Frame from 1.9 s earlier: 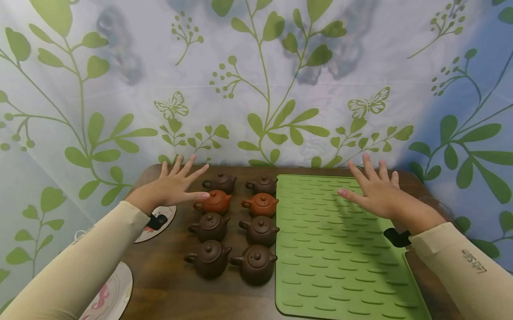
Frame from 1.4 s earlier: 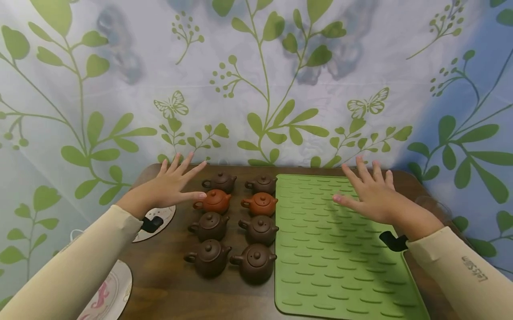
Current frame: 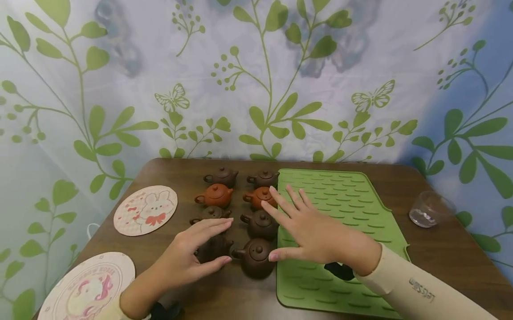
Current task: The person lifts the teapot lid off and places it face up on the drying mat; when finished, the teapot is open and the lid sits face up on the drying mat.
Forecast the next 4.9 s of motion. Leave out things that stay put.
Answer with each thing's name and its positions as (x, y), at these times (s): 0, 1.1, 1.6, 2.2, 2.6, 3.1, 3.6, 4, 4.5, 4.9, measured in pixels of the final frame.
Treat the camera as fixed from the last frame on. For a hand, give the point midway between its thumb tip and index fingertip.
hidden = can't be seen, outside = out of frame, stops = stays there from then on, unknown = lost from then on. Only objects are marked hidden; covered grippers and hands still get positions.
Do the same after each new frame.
dark brown teapot lid: (258, 252) (258, 252) (258, 251) (258, 252) (258, 252) (257, 252) (257, 251) (258, 248) (263, 239) (266, 235)
left hand: (234, 242) (243, 252) stops
right hand: (269, 229) (258, 251) (259, 252) (260, 251) (259, 251) (259, 252) (259, 250) (260, 247) (265, 241) (268, 236)

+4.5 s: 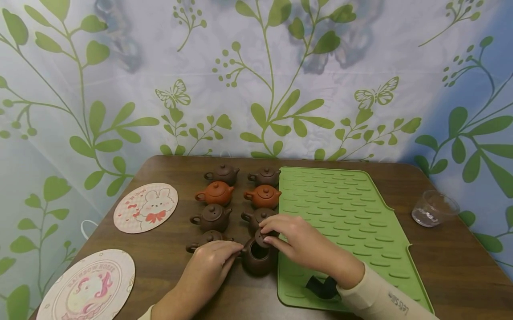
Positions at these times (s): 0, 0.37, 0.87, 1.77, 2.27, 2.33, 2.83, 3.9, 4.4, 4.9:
dark brown teapot lid: (264, 238) (267, 234) (273, 224) (283, 210) (295, 200) (297, 199) (307, 195) (313, 211) (313, 216) (313, 217)
right hand: (266, 240) (269, 235) (276, 224) (281, 208) (293, 202) (295, 201) (306, 196) (313, 214) (315, 219) (316, 220)

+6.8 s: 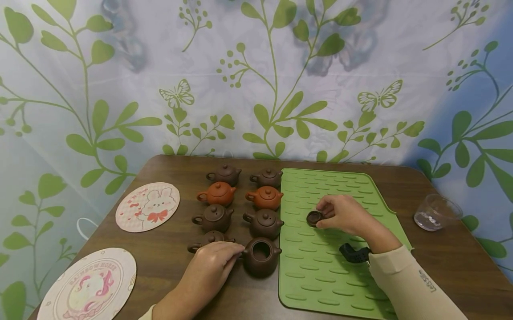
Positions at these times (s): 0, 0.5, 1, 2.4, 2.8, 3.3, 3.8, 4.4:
right hand: (320, 219) (320, 219) (318, 216) (292, 223) (280, 226) (272, 221) (266, 219) (267, 218)

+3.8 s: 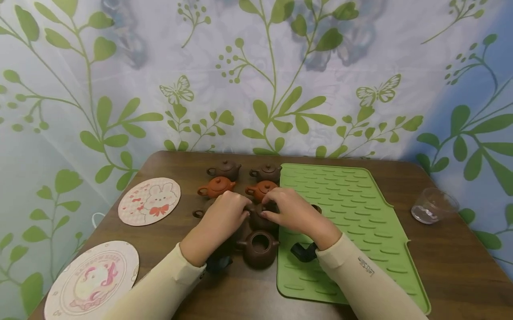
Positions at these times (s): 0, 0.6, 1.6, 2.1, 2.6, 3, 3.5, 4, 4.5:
dark brown teapot lid: (265, 212) (265, 212) (265, 211) (265, 211) (266, 206) (269, 201) (276, 192) (286, 184) (295, 182)
right hand: (265, 212) (266, 212) (265, 213) (265, 212) (269, 205) (272, 200) (279, 189) (287, 181) (291, 179)

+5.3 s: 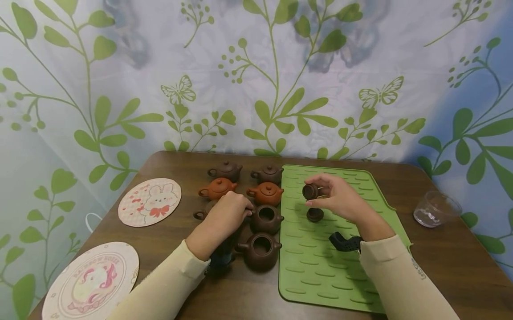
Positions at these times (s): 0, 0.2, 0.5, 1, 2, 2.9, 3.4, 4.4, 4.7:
dark brown teapot lid: (310, 191) (318, 196) (325, 209) (335, 218) (331, 224) (330, 224) (331, 225) (331, 225) hidden
left hand: (257, 213) (257, 213) (258, 213) (258, 213) (258, 213) (256, 214) (257, 213) (258, 205) (258, 189)
right hand: (310, 193) (318, 197) (325, 212) (336, 222) (334, 228) (336, 224) (334, 217) (311, 207) (292, 197)

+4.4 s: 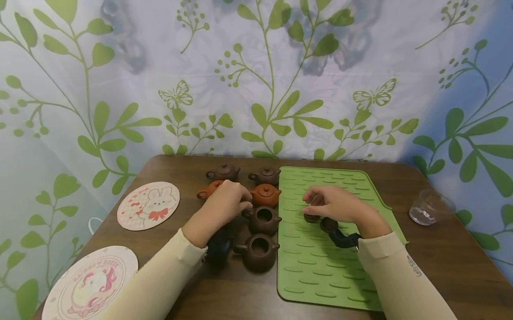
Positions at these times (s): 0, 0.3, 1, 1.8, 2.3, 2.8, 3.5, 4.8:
orange-red teapot lid: (265, 190) (265, 190) (265, 190) (265, 190) (266, 190) (269, 186) (279, 186) (311, 194)
left hand: (255, 206) (255, 191) (257, 194) stops
right hand: (307, 207) (288, 198) (265, 187) (269, 191) (269, 190) (273, 186) (283, 186) (313, 190)

